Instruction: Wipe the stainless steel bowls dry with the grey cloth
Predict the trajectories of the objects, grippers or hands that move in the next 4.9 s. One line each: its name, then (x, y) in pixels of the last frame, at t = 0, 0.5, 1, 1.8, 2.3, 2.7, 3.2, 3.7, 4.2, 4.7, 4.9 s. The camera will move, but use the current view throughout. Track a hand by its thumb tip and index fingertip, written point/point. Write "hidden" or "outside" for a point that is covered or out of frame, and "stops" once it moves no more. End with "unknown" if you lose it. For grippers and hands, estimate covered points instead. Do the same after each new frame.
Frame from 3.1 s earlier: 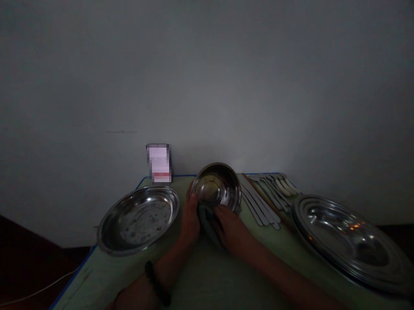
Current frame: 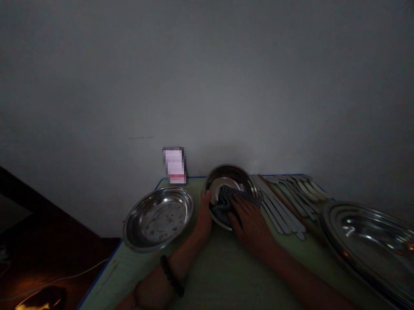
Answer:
stainless steel bowl: (231, 197) (235, 195) (237, 205) (233, 202) (235, 206) (232, 203) (238, 190) (243, 145) (225, 151) (216, 149) (221, 165)
grey cloth: (230, 204) (234, 200) (227, 200) (217, 205) (230, 197) (220, 195) (223, 186) (234, 142) (240, 137) (239, 154) (243, 155)
left hand: (208, 190)/(214, 187) (213, 192)/(216, 185) (209, 196)/(217, 192) (203, 197)/(216, 198) (207, 201)/(214, 203) (205, 199)/(212, 203) (211, 181)/(219, 180) (227, 139)/(224, 133) (220, 146)/(219, 143) (202, 141)/(196, 136) (209, 146)/(208, 147)
right hand: (230, 214)/(229, 199) (230, 211)/(234, 191) (216, 211)/(216, 189) (213, 218)/(207, 204) (230, 206)/(230, 189) (213, 209)/(208, 194) (218, 193)/(217, 176) (219, 157)/(226, 130) (229, 147)/(233, 126) (240, 143)/(241, 151) (239, 149)/(237, 151)

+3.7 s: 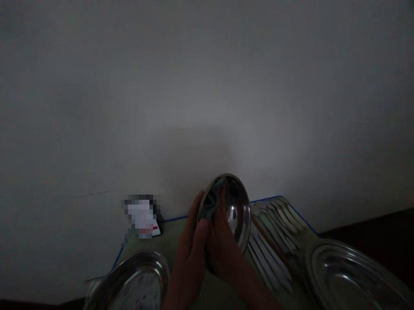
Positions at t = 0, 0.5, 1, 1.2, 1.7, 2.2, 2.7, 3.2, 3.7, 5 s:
stainless steel bowl: (224, 216) (204, 232) (193, 212) (201, 237) (202, 226) (210, 243) (202, 225) (206, 247) (195, 208) (196, 235)
grey cloth: (213, 205) (221, 197) (222, 208) (225, 209) (228, 201) (226, 207) (227, 199) (218, 209) (223, 208) (223, 210)
left hand: (204, 216)/(202, 194) (197, 230)/(196, 211) (173, 217)/(167, 201) (184, 218)/(184, 214) (184, 210)/(185, 199) (193, 217)/(194, 212) (184, 211)/(183, 200) (194, 221)/(198, 212) (172, 211)/(167, 194) (176, 214)/(178, 202)
right hand: (198, 226)/(203, 192) (209, 208)/(211, 184) (222, 196)/(223, 200) (221, 203)/(219, 202) (223, 198)/(224, 189) (223, 204)/(222, 199) (224, 196)/(231, 188) (218, 208)/(220, 203) (221, 195)/(229, 197) (217, 200)/(226, 197)

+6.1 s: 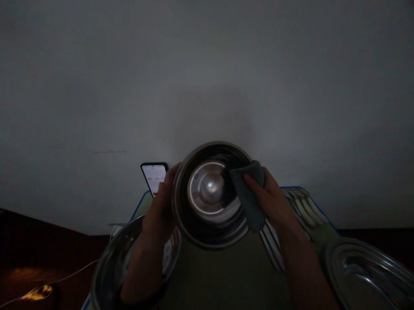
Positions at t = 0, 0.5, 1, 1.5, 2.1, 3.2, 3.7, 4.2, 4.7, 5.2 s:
stainless steel bowl: (214, 195) (211, 206) (208, 192) (198, 188) (227, 174) (214, 184) (213, 199) (239, 182) (238, 208) (237, 260)
grey cloth: (248, 191) (243, 185) (247, 194) (233, 190) (262, 189) (257, 169) (221, 190) (287, 189) (240, 240) (312, 224)
left hand: (167, 179)/(187, 166) (185, 181)/(197, 168) (169, 179)/(176, 165) (162, 190)/(156, 166) (219, 211)/(217, 198) (175, 179)/(184, 184) (184, 180)/(184, 215) (185, 180)/(213, 178) (203, 222)/(219, 231) (148, 245)/(188, 255)
right hand: (244, 175)/(246, 175) (237, 176)/(247, 174) (239, 178)/(241, 175) (233, 175)/(234, 176) (258, 172)/(259, 168) (255, 175)/(250, 150) (226, 206)/(230, 170) (291, 198)/(290, 174) (227, 266)/(254, 231) (318, 238)/(299, 195)

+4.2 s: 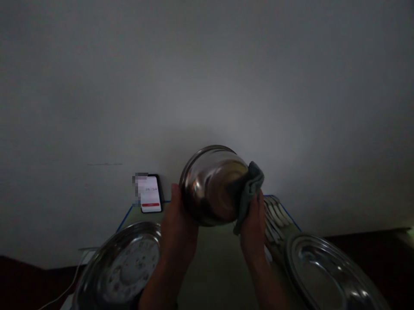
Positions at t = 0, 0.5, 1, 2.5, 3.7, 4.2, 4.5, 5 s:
stainless steel bowl: (214, 185) (212, 202) (208, 231) (212, 261) (209, 256) (199, 233) (196, 200) (216, 249)
grey cloth: (250, 191) (220, 249) (272, 245) (193, 279) (223, 257) (249, 237) (193, 265) (220, 263)
left hand: (176, 184)/(196, 183) (188, 212)/(199, 220) (154, 217)/(177, 230) (198, 218)/(200, 253) (186, 221)/(177, 262) (160, 213)/(167, 232) (148, 211)/(174, 197) (194, 218)/(196, 256)
right hand: (251, 197)/(252, 180) (203, 241)/(217, 208) (255, 213)/(245, 189) (215, 235)/(211, 215) (235, 221)/(225, 208) (251, 212)/(237, 194) (201, 245)/(224, 215) (228, 223)/(220, 200)

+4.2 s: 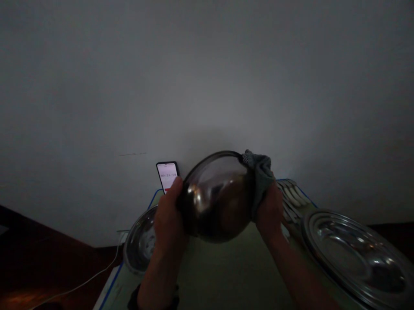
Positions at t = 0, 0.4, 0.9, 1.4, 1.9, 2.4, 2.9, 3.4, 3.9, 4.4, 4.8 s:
stainless steel bowl: (217, 196) (212, 174) (232, 207) (207, 185) (254, 217) (255, 206) (268, 212) (272, 219) (308, 250) (370, 298) (388, 288)
grey cloth: (259, 176) (220, 189) (238, 177) (237, 209) (246, 226) stops
stack of nested steel bowls: (358, 257) (358, 257) (358, 257) (358, 257) (358, 257) (358, 257) (345, 246) (374, 272) (308, 232) (349, 278) (362, 268)
left hand: (183, 179)/(190, 196) (174, 181)/(193, 172) (212, 182)/(215, 213) (182, 172)/(184, 199) (250, 217)/(246, 221) (227, 196)/(228, 194) (248, 200)/(241, 193) (251, 200)/(245, 196) (261, 209)/(264, 207) (304, 233)/(305, 231) (339, 245)/(314, 222)
right hand: (263, 178)/(249, 165) (219, 205)/(238, 177) (242, 185)/(234, 168) (248, 201)/(246, 190) (264, 209)/(260, 201) (286, 200)/(269, 194) (362, 243)/(369, 234) (381, 241)/(393, 243) (331, 207)/(336, 207) (370, 246)/(345, 228) (385, 238)/(371, 232)

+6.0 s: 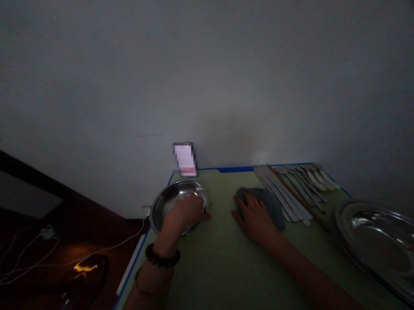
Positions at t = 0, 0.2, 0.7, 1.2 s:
wide wet steel bowl: (179, 208) (176, 204) (187, 204) (185, 204)
left hand: (206, 216)/(201, 216) (194, 214)/(196, 216) (202, 224)/(193, 224) (203, 216)/(192, 226)
right hand: (234, 211)/(233, 199) (225, 205)/(227, 199) (206, 199)/(211, 208) (208, 202)/(208, 206)

